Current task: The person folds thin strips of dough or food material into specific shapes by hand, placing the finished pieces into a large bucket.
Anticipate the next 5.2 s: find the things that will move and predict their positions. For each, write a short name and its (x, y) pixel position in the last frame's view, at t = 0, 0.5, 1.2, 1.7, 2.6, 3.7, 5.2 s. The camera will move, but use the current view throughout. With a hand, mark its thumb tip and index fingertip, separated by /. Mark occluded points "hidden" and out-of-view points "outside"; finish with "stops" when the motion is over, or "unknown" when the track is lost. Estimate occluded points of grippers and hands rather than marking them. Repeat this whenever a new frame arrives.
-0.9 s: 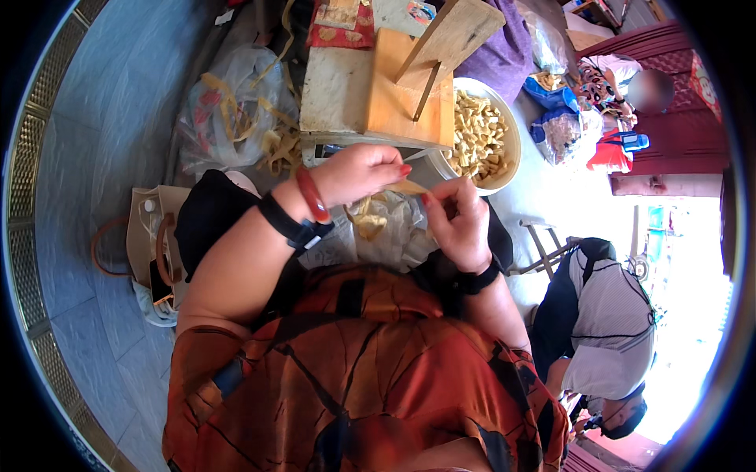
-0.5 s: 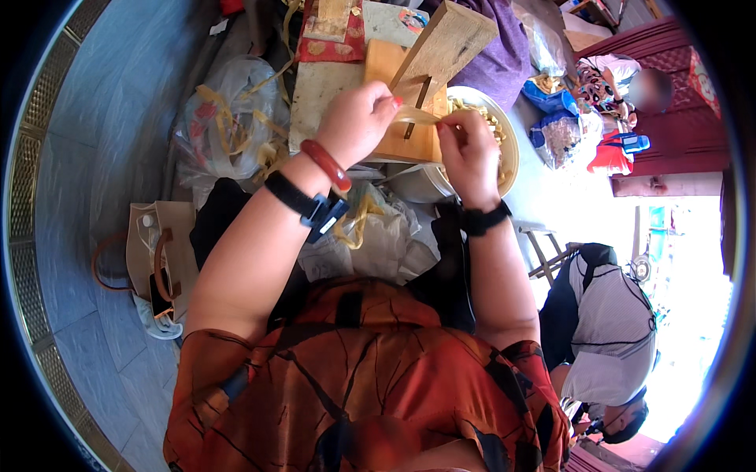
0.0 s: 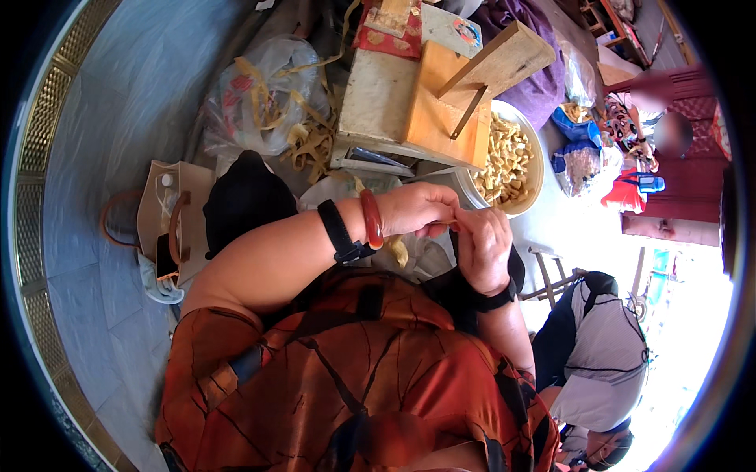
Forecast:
thin yellow dough strip: (449, 223) (435, 229) (434, 216) (438, 211) (425, 202) (447, 211) (439, 202)
left hand: (463, 209)/(454, 220) (428, 224)/(442, 219) (432, 215)/(435, 204) (435, 205)/(441, 205) (432, 176)/(427, 177) (451, 212)/(443, 212) (431, 201)/(449, 191)
right hand: (466, 222)/(466, 210) (442, 241)/(442, 234) (440, 228)/(442, 207) (444, 221)/(445, 218) (446, 219)/(454, 216) (451, 228)/(463, 211) (429, 252)/(423, 238)

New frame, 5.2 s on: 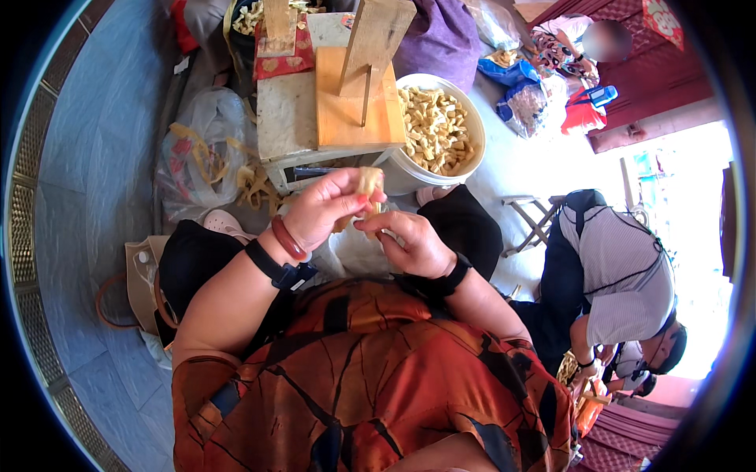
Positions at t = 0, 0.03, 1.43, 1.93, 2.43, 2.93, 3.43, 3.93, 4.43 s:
thin yellow dough strip: (370, 189) (368, 187) (374, 202) (372, 222) (366, 156) (367, 140) (369, 176) (375, 226) (380, 222)
left hand: (360, 191)/(376, 176) (360, 191)/(375, 175) (369, 205)/(370, 201) (368, 192)/(369, 186) (345, 151)/(337, 164) (357, 138)/(346, 144) (352, 171)/(362, 189) (373, 232)/(379, 230) (373, 219)/(379, 210)
right hand: (382, 239)/(367, 227) (381, 239)/(367, 227) (374, 217)/(379, 216) (369, 228)/(369, 214) (396, 164)/(398, 155) (431, 140)/(431, 115) (408, 201)/(399, 189) (378, 223)/(378, 216) (384, 234)/(377, 205)

